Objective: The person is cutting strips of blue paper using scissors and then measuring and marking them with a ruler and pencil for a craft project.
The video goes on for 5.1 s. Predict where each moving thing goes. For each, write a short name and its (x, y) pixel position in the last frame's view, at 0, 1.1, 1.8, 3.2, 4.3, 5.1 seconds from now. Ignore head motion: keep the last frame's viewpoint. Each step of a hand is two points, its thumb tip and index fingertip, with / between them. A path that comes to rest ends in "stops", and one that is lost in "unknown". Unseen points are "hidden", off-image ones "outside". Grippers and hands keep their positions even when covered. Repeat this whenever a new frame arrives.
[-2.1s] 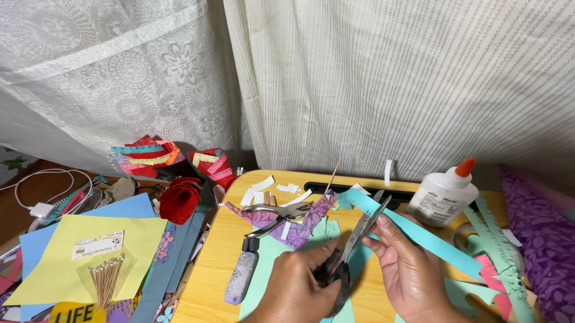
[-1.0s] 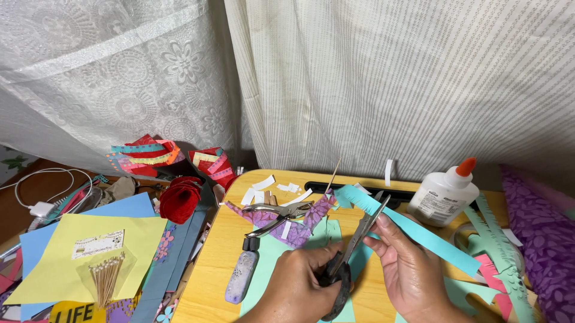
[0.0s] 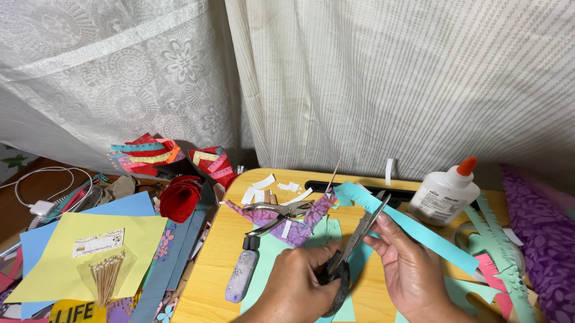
turquoise fringed paper strip: (404, 223) (404, 222) (403, 221) (402, 218) (400, 217) (399, 213)
left hand: (336, 279)/(350, 247) (330, 280)/(338, 237) (338, 279)/(356, 262) (327, 279)/(338, 238) (334, 279)/(341, 241) (332, 278)/(345, 239)

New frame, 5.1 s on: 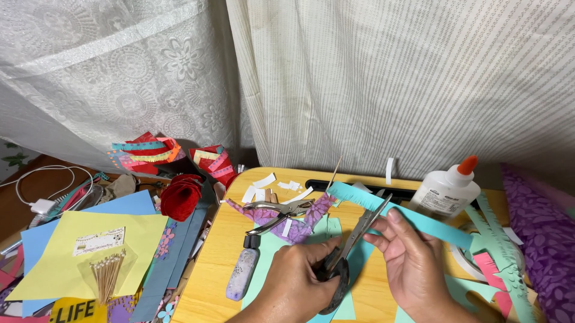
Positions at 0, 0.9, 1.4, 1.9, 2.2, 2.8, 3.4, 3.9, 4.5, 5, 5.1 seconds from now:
left hand: (333, 278)/(346, 238) (343, 275)/(353, 236) (350, 273)/(353, 236) (354, 269)/(359, 237) (335, 271)/(344, 227) (346, 270)/(361, 247) (342, 270)/(354, 233) (348, 272)/(360, 244) (343, 272)/(359, 238) (342, 272)/(359, 240) (341, 272)/(357, 236)
right hand: (392, 214)/(387, 219) (382, 219)/(386, 216) stops

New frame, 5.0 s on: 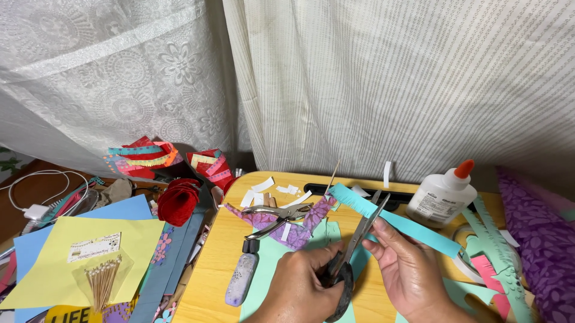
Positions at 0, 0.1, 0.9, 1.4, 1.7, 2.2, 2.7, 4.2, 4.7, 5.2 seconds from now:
left hand: (341, 282)/(358, 248) (339, 281)/(355, 244) (344, 280)/(350, 241) (347, 280)/(354, 243) (349, 278)/(357, 244) (342, 281)/(348, 237) (348, 280)/(352, 244) (336, 280)/(344, 237) (340, 279)/(353, 242) (338, 283)/(344, 241)
right hand: (378, 225)/(378, 223) (379, 226)/(380, 222) (381, 224)/(380, 217) (380, 224)/(378, 217) (380, 224)/(379, 216) (386, 217)/(387, 208) (383, 221)/(378, 211) (381, 222)/(381, 217) (379, 224)/(382, 222) (380, 224)/(381, 222)

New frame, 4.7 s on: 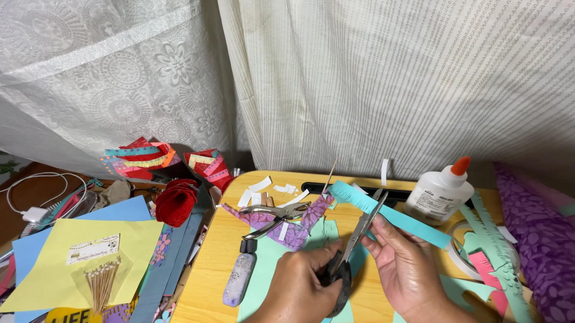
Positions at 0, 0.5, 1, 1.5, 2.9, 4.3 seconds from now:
left hand: (338, 279)/(351, 241) (336, 282)/(342, 240) (332, 281)/(342, 238) (341, 283)/(356, 249) (326, 280)/(342, 234) (350, 279)/(356, 243)
right hand: (377, 222)/(380, 221) (377, 223)/(379, 220) (377, 221)/(380, 219) (377, 221)/(378, 219) (381, 214)/(381, 213) (380, 216)/(373, 206)

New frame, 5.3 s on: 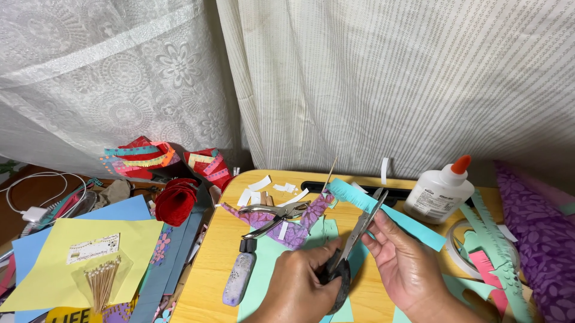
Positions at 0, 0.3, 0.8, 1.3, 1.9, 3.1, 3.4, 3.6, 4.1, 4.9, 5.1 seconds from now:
left hand: (336, 279)/(345, 241) (332, 279)/(339, 237) (337, 278)/(346, 240) (332, 278)/(339, 233) (334, 279)/(337, 236) (331, 278)/(343, 240) (329, 277)/(339, 239) (335, 277)/(344, 239) (328, 277)/(336, 238) (339, 280)/(355, 250) (345, 280)/(356, 249)

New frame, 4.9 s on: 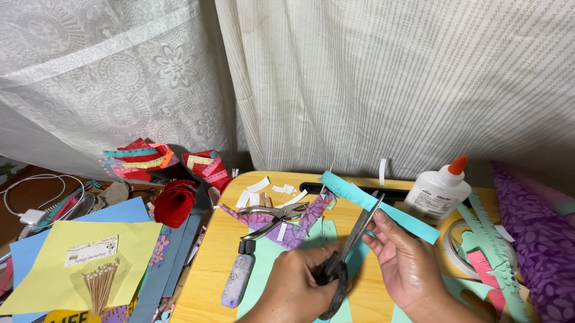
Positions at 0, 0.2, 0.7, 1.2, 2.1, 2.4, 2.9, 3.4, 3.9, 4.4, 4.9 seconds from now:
left hand: (338, 281)/(354, 251) (344, 281)/(355, 250) (329, 277)/(344, 240) (334, 280)/(340, 240) (326, 280)/(338, 237) (328, 280)/(350, 239) (328, 280)/(333, 239) (330, 278)/(347, 241) (325, 279)/(331, 237) (326, 279)/(337, 242) (327, 279)/(331, 238)

